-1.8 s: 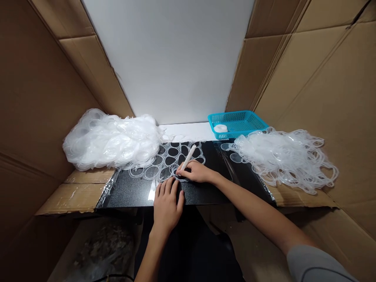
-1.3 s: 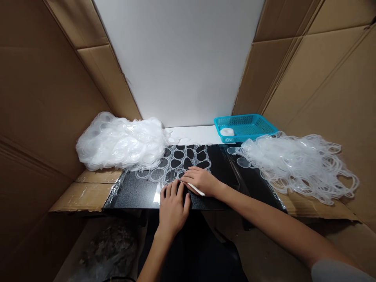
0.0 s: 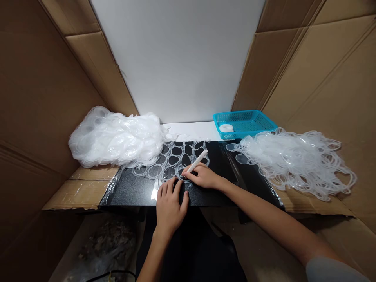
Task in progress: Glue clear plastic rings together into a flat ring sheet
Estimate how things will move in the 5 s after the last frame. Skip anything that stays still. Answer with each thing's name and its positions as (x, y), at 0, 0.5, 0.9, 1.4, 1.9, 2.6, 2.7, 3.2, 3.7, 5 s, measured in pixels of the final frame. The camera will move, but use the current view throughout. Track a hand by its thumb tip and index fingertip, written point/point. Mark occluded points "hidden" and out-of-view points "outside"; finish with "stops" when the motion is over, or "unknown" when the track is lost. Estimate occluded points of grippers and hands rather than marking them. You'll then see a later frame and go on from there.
white pen-shaped tool: (196, 162) (197, 162) (197, 164) (192, 187) (193, 137) (182, 161) (182, 159) (181, 162) (181, 180) (183, 151)
left hand: (185, 191)/(184, 180) (185, 191)/(184, 180) (185, 191)/(184, 180) (185, 191)/(183, 181) (184, 192)/(184, 183) (167, 189)/(168, 181) (167, 189)/(169, 181) (167, 189)/(170, 180) (167, 188)/(169, 182) (174, 180)/(175, 172)
right hand: (183, 174)/(181, 176) (183, 174)/(181, 177) (183, 174)/(181, 178) (184, 176)/(179, 174) (189, 138)/(187, 140) (167, 172)/(165, 175) (168, 173)/(167, 176) (168, 175)/(167, 179) (168, 175)/(167, 175) (171, 162)/(170, 165)

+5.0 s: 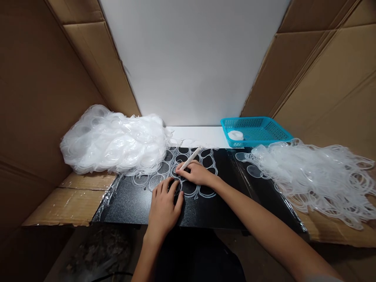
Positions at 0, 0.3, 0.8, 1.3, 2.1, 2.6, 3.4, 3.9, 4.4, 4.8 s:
white pen-shaped tool: (190, 159) (189, 162) (189, 173) (201, 149) (193, 150) (189, 153) (189, 156) (192, 146) (194, 137) (195, 130)
left hand: (180, 192)/(180, 182) (181, 192)/(182, 182) (181, 192)/(182, 185) (179, 192)/(181, 187) (176, 174)/(172, 165) (179, 177)/(181, 170) (180, 178)/(182, 169) (179, 178)/(182, 172) (178, 166)/(179, 172) (175, 152)/(175, 155)
right hand: (176, 171)/(175, 174) (176, 173)/(174, 176) (177, 171)/(174, 171) (197, 146)/(192, 147) (177, 155)/(174, 158) (176, 160)/(174, 163) (177, 164)/(174, 166) unknown

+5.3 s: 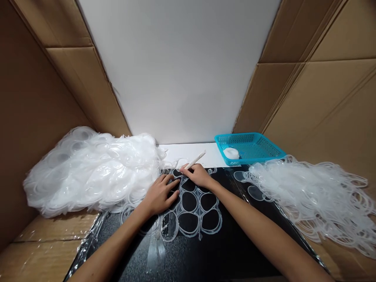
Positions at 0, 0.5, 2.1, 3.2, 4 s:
white pen-shaped tool: (194, 161) (192, 157) hidden (220, 143) (199, 162)
left hand: (178, 190)/(182, 181) (185, 199)/(181, 179) (179, 196)/(177, 192) (178, 182)/(179, 182) (183, 192)/(188, 183)

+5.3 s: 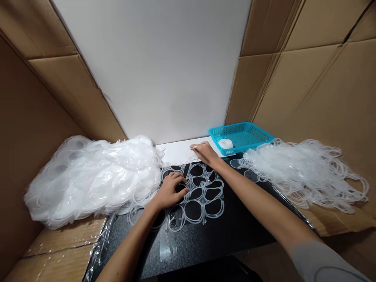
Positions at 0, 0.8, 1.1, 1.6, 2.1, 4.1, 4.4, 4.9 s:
white pen-shaped tool: (200, 154) (248, 136) (269, 133) (225, 146) (188, 150) (192, 154) (192, 157) (213, 137)
clear plastic ring sheet: (182, 193) (184, 191) (210, 196) (211, 198) (207, 205) (211, 207) stops
left hand: (189, 189)/(188, 186) (234, 198)/(235, 203) (274, 199)/(272, 203) (189, 222)/(183, 206) unknown
right hand: (192, 149)/(189, 151) (224, 146)/(221, 153) (242, 144)/(233, 148) (224, 162)/(235, 167) (180, 163)/(178, 167) (183, 150)/(182, 154) (184, 157)/(181, 160) (204, 138)/(199, 141)

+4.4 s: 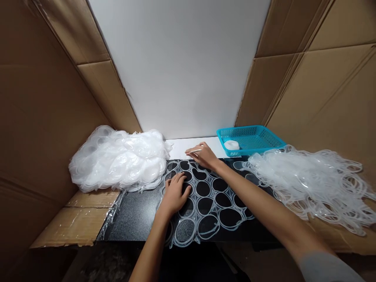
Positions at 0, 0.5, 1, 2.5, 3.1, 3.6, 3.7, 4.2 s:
white pen-shaped tool: (195, 152) (217, 136) (197, 163) (195, 147) (193, 176) (196, 175) (198, 179) (196, 186)
left hand: (189, 187)/(189, 178) (188, 188)/(189, 180) (183, 187)/(188, 185) (182, 187)/(186, 188) (179, 204)/(183, 198) (187, 209)/(189, 197) (187, 209)/(188, 195) (188, 209)/(186, 195)
right hand: (187, 151)/(184, 154) (208, 136)/(205, 138) (185, 174)/(184, 178) (186, 145)/(185, 149) (182, 186)/(179, 189) (184, 190)/(183, 193) (184, 192)/(182, 196) (183, 193)/(179, 196)

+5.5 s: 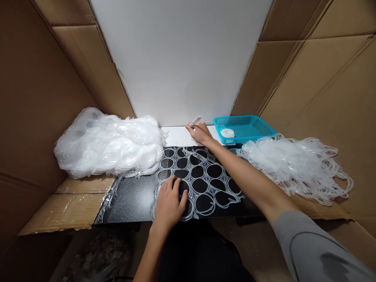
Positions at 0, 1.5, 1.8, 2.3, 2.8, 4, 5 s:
white pen-shaped tool: (194, 122) (192, 157) (190, 159) (190, 177) (200, 136) (190, 171) (191, 172)
left hand: (184, 190)/(182, 181) (175, 188)/(183, 177) (177, 187)/(183, 177) (179, 186)/(182, 177) (181, 187)/(182, 179) (177, 195)/(181, 188) (176, 195)/(181, 187)
right hand: (183, 127)/(183, 133) (181, 171)/(180, 174) (181, 172)/(179, 174) (181, 172)/(177, 171) (190, 134)/(187, 138) (178, 182)/(177, 188) (179, 183)/(177, 188)

